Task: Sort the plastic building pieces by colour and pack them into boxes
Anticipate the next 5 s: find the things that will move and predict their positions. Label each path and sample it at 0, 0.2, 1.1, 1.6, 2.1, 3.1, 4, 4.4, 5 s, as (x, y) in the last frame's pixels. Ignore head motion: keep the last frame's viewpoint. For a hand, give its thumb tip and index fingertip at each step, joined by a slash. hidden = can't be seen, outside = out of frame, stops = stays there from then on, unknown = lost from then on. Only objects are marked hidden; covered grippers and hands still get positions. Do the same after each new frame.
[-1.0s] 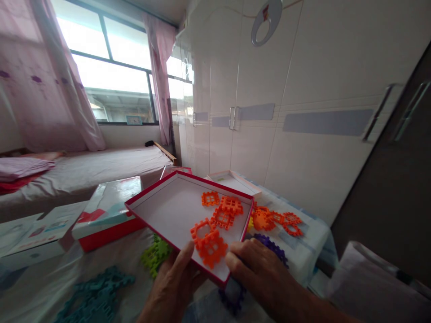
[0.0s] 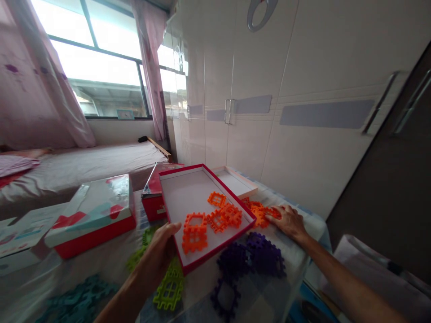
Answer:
shallow red box tray: (204, 211) (217, 230) (236, 257) (234, 257) (227, 251) stops
orange square building piece: (275, 214) (276, 211) (274, 205) (225, 231) (220, 230) hidden hidden hidden hidden
handful of orange building pieces: (259, 214) (259, 214) (259, 214) (256, 210) (253, 207) (221, 241) (219, 241) (219, 241) (220, 244)
orange open-frame building pieces: hidden hidden hidden hidden hidden hidden (252, 203) (255, 193) (199, 230)
left hand: (184, 224)/(190, 220) (195, 239)/(199, 231) (206, 267)/(213, 256) (207, 267)/(213, 255) (200, 263)/(206, 250) stops
right hand: (267, 215)/(272, 208) (269, 213)/(274, 207) (269, 208)/(275, 199) (243, 210)/(240, 193) (249, 209)/(251, 201) (241, 191)/(238, 190) (256, 202)/(255, 198) (254, 188)/(256, 186) (242, 203)/(245, 203)

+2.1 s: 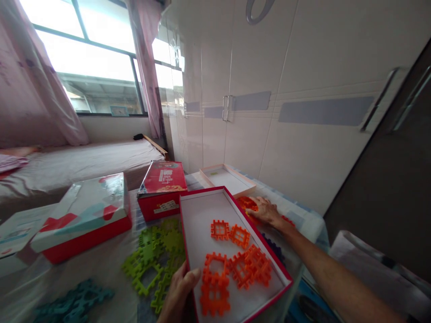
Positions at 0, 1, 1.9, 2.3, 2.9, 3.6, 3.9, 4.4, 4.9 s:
handful of orange building pieces: (252, 205) (221, 241) (219, 241) (219, 241) (220, 245) stops
orange open-frame building pieces: hidden hidden (251, 201) (254, 191) (198, 230) stops
right hand: (248, 208)/(249, 199) (241, 189)/(238, 188) (255, 201)/(254, 196) (253, 186)/(255, 184) (241, 202)/(244, 201) (239, 194)/(240, 191) unknown

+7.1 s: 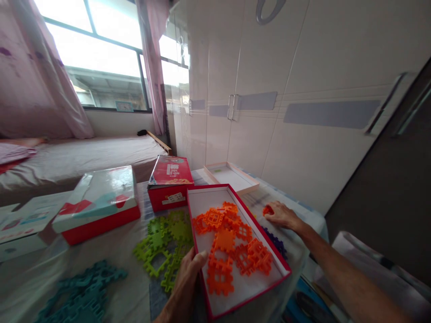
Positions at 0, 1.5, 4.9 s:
shallow red box tray: (232, 245) (233, 243) (222, 176)
small bunch of orange building pieces: (268, 212) (225, 214) hidden
left hand: (207, 249)/(212, 237) (205, 251)/(211, 240) (218, 219)/(219, 207)
right hand: (268, 214)/(266, 209) (241, 191)/(240, 191) (254, 179)/(257, 180)

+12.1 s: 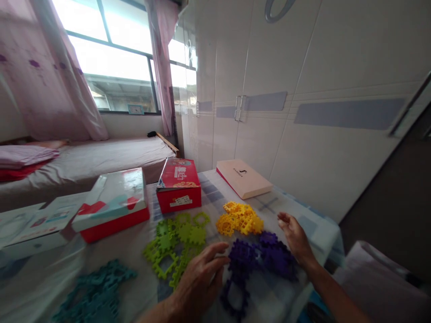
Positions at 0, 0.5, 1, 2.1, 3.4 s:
pile of purple building pieces: (261, 257) (261, 257) (261, 257) (244, 260) (230, 269)
left hand: (219, 268)/(232, 264) (183, 250)/(195, 244) (196, 299)/(211, 290) stops
right hand: (279, 221)/(279, 215) (279, 221)/(276, 216) (280, 221)/(277, 217) (257, 250)/(255, 240) (250, 261)/(247, 247)

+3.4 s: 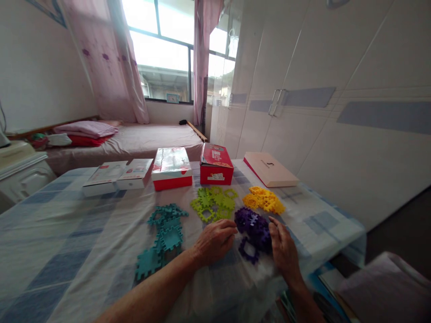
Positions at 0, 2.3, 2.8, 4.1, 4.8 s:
red shoebox with hinged lid: (216, 165) hidden (243, 171) stops
handful of yellow building pieces: (264, 200) (264, 200) (264, 200) (270, 193) (243, 162)

